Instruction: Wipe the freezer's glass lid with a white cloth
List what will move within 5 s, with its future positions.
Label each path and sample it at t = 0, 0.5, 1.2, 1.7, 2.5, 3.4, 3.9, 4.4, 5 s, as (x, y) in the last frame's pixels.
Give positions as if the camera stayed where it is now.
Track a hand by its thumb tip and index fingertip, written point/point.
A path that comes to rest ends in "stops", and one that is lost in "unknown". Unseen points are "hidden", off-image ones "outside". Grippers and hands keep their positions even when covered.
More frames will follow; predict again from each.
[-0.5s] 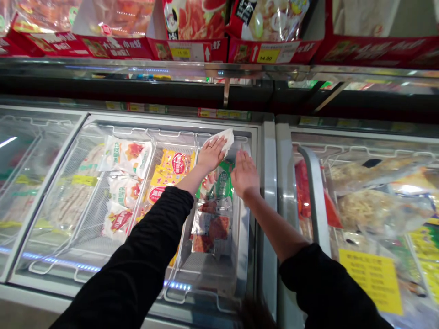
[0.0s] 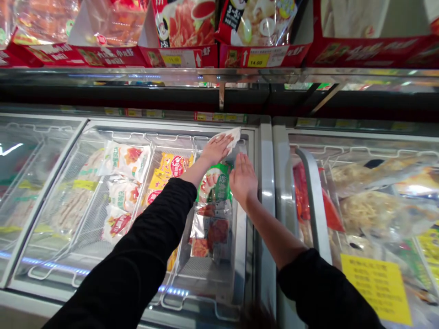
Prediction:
white cloth: (228, 141) (214, 153) (212, 162) (208, 171) (218, 211) (203, 227) (203, 248) (212, 273) (203, 287)
left hand: (229, 150)/(234, 139) (217, 161)/(220, 149) (217, 173)/(219, 158) (211, 184)/(214, 168) (222, 226)/(227, 208) (207, 244)/(213, 225) (201, 265)/(209, 245) (212, 291)/(219, 268) (205, 312)/(212, 287)
right hand: (233, 170)/(237, 155) (234, 170)/(237, 154) (237, 169)/(234, 152) (239, 222)/(233, 197) (238, 218)/(230, 194) (236, 251)/(228, 227) (234, 252)/(224, 228) (233, 246)/(225, 226) (232, 244)/(224, 225)

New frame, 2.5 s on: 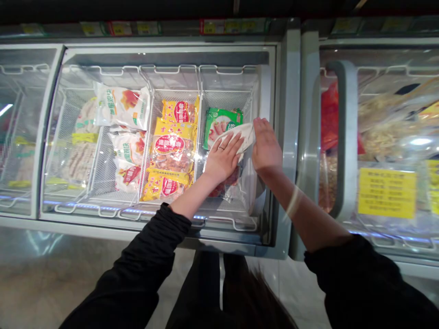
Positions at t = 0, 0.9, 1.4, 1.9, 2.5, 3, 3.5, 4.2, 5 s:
white cloth: (233, 142) (218, 157) (219, 176) (230, 197) (222, 209) (232, 218) (257, 231) (245, 229) (259, 221)
left hand: (239, 154)/(243, 138) (223, 172)/(229, 154) (219, 191)/(225, 175) (231, 210)/(236, 193) (225, 226)/(230, 208) (233, 233)/(239, 219) (235, 239)/(244, 225) (230, 219)/(234, 200) (228, 219)/(234, 200)
right hand: (256, 142)/(249, 117) (255, 171)/(246, 149) (253, 172)/(243, 150) (252, 168)/(243, 149) (250, 166)/(242, 149) (250, 167)/(243, 149) (263, 237)/(256, 220) (245, 240)/(238, 224) (259, 233)/(258, 214)

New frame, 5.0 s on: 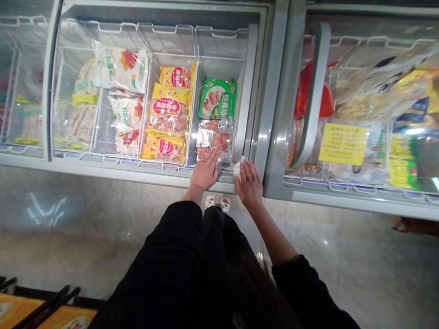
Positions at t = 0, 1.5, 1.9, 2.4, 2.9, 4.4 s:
white cloth: (240, 168) (247, 147) (246, 185) (249, 186) (251, 167) (247, 141)
left hand: (215, 168)/(221, 152) (228, 161)/(227, 147) (228, 161)/(228, 146) (228, 161)/(228, 145) (227, 161)/(228, 145) (225, 163)/(229, 146)
right hand: (239, 177)/(240, 163) (250, 155)/(244, 141) (245, 195)/(238, 187) (252, 198)/(244, 183) (248, 179)/(244, 163) (246, 149)/(238, 140)

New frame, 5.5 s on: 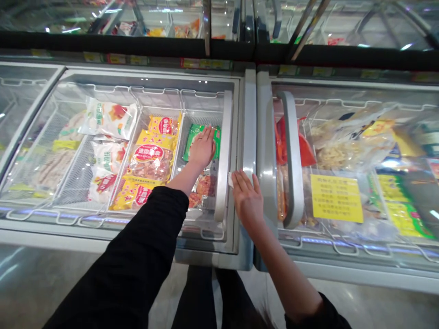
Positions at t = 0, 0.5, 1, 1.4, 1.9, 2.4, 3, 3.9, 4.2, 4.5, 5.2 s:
white cloth: (235, 179) (234, 161) (235, 149) (236, 122) (237, 114) (237, 111) (237, 106) (232, 90) (220, 87) (226, 89) (223, 113)
left hand: (212, 142)/(215, 129) (212, 140)/(216, 127) (213, 141)/(216, 127) (212, 143)/(216, 128) (213, 143)/(217, 128) (213, 145)/(217, 127) (213, 145)/(216, 130) (203, 120)/(206, 109) stops
right hand: (235, 187)/(228, 173) (232, 167)/(226, 159) (233, 151)/(226, 147) (234, 124)/(229, 124) (235, 115)/(232, 115) (235, 114)/(231, 112) (236, 108)/(232, 105) (236, 90)/(229, 90) (223, 88)/(219, 88) (230, 90)/(224, 91) (229, 116)/(217, 111)

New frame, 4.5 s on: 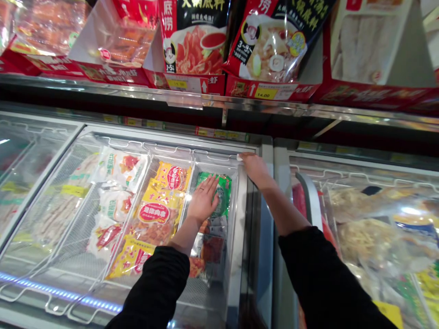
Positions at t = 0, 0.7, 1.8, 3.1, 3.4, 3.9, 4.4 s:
white cloth: (241, 157) (238, 195) outside outside outside (194, 328) outside
left hand: (215, 193)/(219, 179) (217, 192)/(219, 177) outside/(202, 315) outside/(187, 309) stops
right hand: (246, 161)/(239, 157) (245, 201)/(232, 191) outside outside outside/(179, 325) outside/(189, 316) outside/(198, 318)

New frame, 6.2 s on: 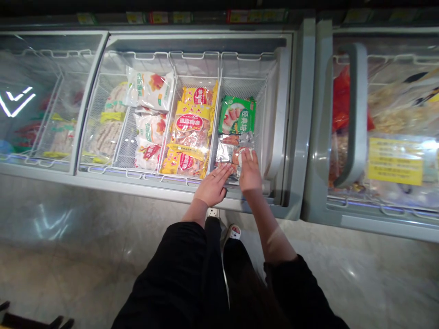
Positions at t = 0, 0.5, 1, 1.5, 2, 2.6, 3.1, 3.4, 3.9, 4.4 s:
white cloth: (245, 157) (249, 157) (247, 150) (252, 149) (252, 140) (249, 135) (253, 133) (250, 142) (243, 135) (241, 127)
left hand: (222, 187)/(234, 169) (221, 184)/(230, 168) (219, 158)/(226, 143) (225, 138)/(230, 125) stops
right hand: (245, 168)/(240, 150) (247, 170)/(244, 149) (245, 164)/(241, 145) (249, 159)/(247, 140) (248, 151)/(247, 133) (245, 147)/(242, 131) (247, 144)/(247, 126) (248, 155)/(243, 137) (241, 147)/(238, 131) (239, 140)/(234, 121)

